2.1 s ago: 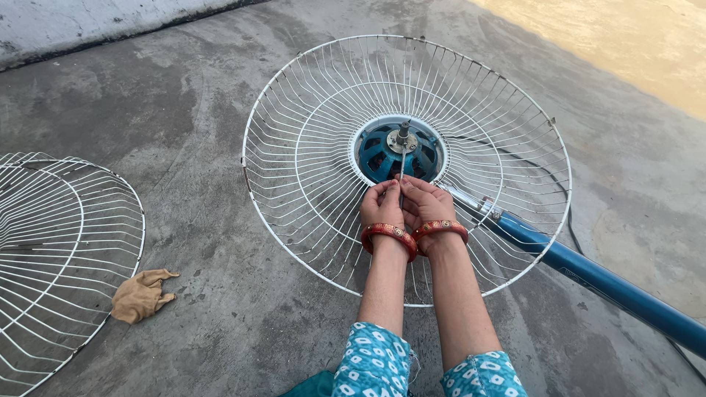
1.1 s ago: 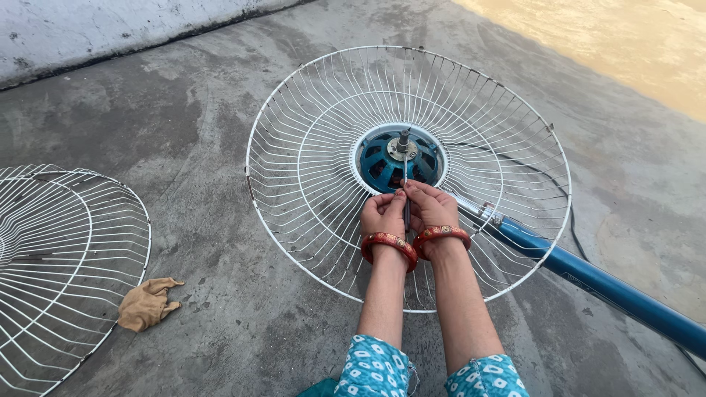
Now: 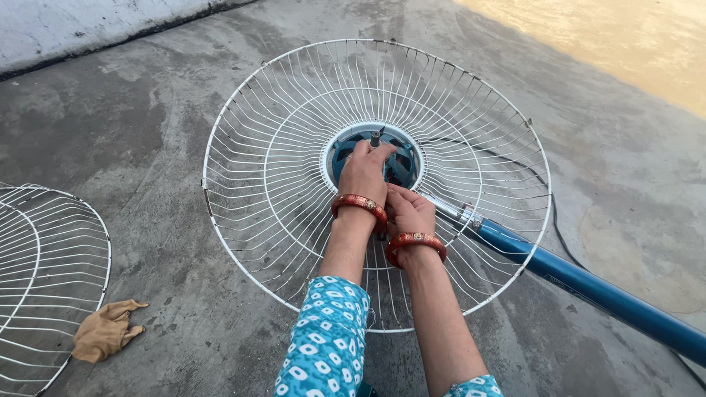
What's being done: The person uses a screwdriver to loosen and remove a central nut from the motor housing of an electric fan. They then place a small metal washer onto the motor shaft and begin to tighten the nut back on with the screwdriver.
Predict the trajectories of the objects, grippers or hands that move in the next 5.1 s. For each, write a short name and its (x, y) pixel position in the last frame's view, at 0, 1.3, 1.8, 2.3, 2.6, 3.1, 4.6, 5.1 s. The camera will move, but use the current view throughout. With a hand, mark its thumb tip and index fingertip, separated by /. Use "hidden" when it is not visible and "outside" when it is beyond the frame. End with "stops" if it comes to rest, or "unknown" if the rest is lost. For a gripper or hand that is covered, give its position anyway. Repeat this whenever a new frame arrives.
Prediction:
dark-handled screwdriver: (384, 203) (393, 156) (412, 160) (410, 196) stops
left hand: (377, 166)/(392, 147) (369, 161)/(368, 156) (368, 158)/(363, 155) (376, 159)/(369, 154) (379, 156)/(372, 153) (376, 155)/(372, 152) (374, 158)/(366, 146) (374, 156)/(352, 131)
right hand: (389, 189)/(381, 186) (383, 158)/(379, 144) (395, 160)/(390, 151) (413, 188)/(396, 176) stops

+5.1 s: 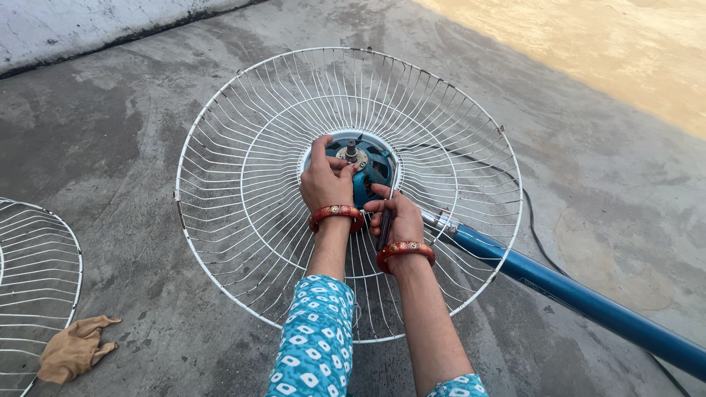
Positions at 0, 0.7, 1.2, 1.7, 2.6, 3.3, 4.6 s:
left hand: (352, 165)/(330, 141) (352, 163)/(332, 142) (350, 161)/(341, 152) stops

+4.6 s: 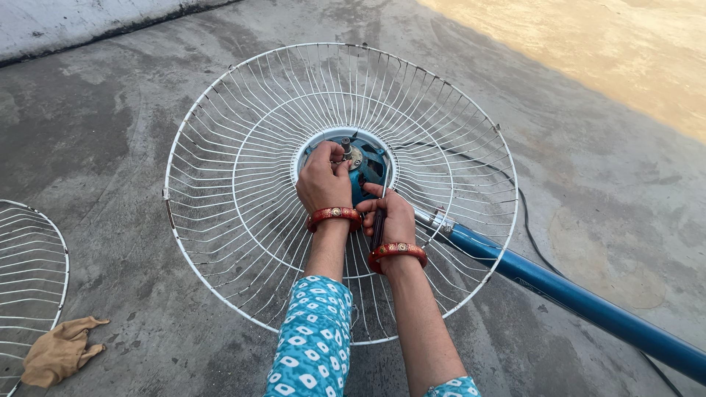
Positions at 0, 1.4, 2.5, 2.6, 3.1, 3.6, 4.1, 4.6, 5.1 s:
dark-handled screwdriver: (382, 205) (374, 173) (378, 162) stops
right hand: (387, 196)/(368, 187) (347, 167)/(347, 161) (352, 162)/(353, 161) (351, 162)/(352, 161) (349, 161)/(352, 158) (349, 162)/(354, 161) (347, 157)/(353, 158) (348, 156)/(349, 162) (351, 164)/(350, 160)

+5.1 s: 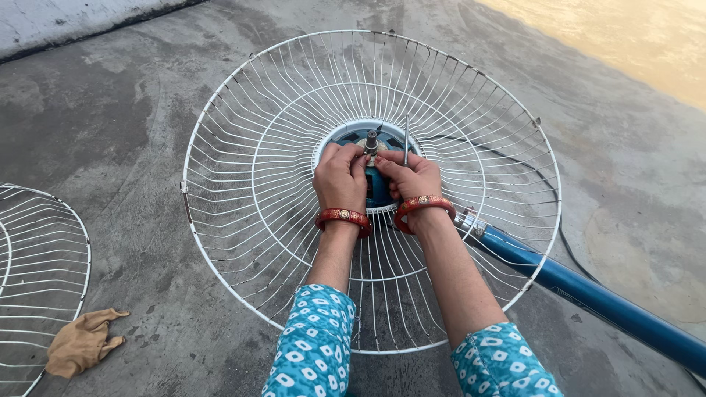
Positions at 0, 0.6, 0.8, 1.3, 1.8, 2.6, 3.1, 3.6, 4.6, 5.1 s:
dark-handled screwdriver: (406, 159) (402, 151) stops
left hand: (362, 155)/(363, 154) (366, 154)/(366, 151) (365, 154)/(365, 149) (364, 153)/(362, 149) (362, 153)/(360, 145) (362, 153)/(362, 144) (364, 150)/(362, 143) (364, 151)/(362, 147) (363, 151)/(361, 147) (362, 150)/(358, 136)
right hand: (380, 162)/(380, 157) (377, 151)/(378, 139) stops

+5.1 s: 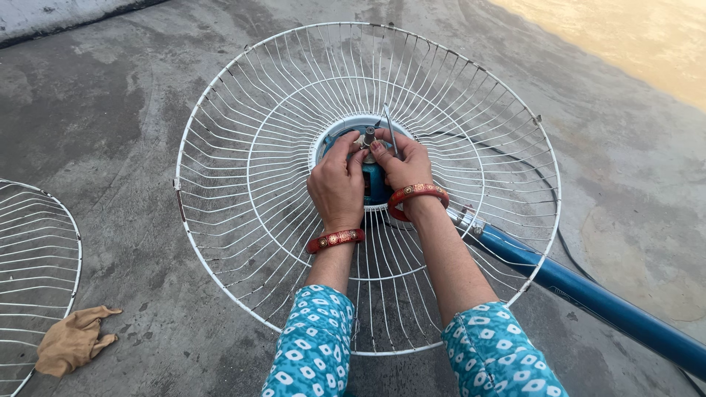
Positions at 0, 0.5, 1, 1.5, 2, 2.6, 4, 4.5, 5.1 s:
dark-handled screwdriver: (395, 148) (394, 149) (391, 149) (393, 148) (416, 145) (412, 149) (408, 143) (397, 112) (381, 118)
small metal screw with washer: (363, 146) (362, 146) (359, 148) (362, 148) (356, 145) (358, 152) hidden (340, 67) (335, 106)
left hand: (361, 147)/(357, 132) (358, 148)/(357, 142) (361, 150)/(351, 148) (363, 151)/(358, 145) (354, 149)/(353, 140) (359, 155)/(357, 145) (336, 147)/(347, 170) (330, 61)/(340, 65) (338, 121)/(345, 125)
right hand: (373, 147)/(372, 137) (371, 146)/(370, 137) (370, 146)/(368, 136) (373, 146)/(369, 138) (399, 134)/(389, 128) (383, 167)/(382, 140) (413, 157)/(401, 140) (393, 119)/(394, 104) (379, 112)/(381, 98)

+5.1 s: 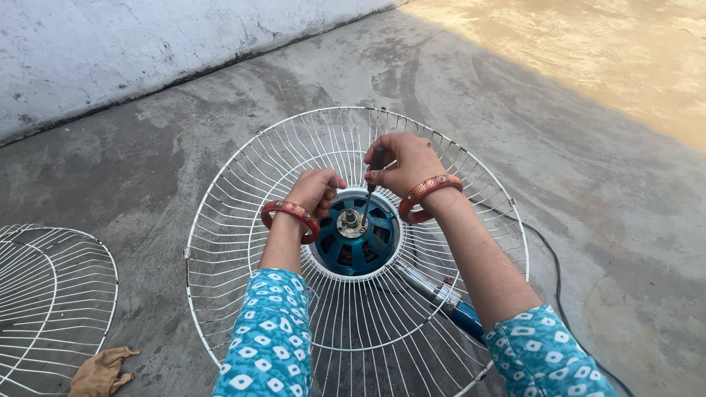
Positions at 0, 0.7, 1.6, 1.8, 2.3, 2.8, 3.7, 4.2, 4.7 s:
dark-handled screwdriver: (372, 183) (367, 176) (369, 175) (369, 175) (370, 175) (370, 175) (374, 174) (371, 173) (361, 172)
small metal screw with washer: (330, 171) (330, 201) hidden hidden hidden hidden hidden hidden hidden
left hand: (336, 184)/(342, 186) (326, 169)/(351, 183) (343, 186)/(344, 185) (338, 186)/(340, 185) (347, 185)/(348, 184) (347, 186)/(348, 184) (343, 188)/(344, 186) stops
right hand: (369, 178)/(371, 165) (368, 165)/(370, 155) (367, 167)/(369, 157) (368, 166)/(370, 157) (367, 167)/(369, 157) (367, 166)/(370, 158) (371, 164)/(375, 156) (368, 164)/(371, 155) (355, 171)/(360, 159)

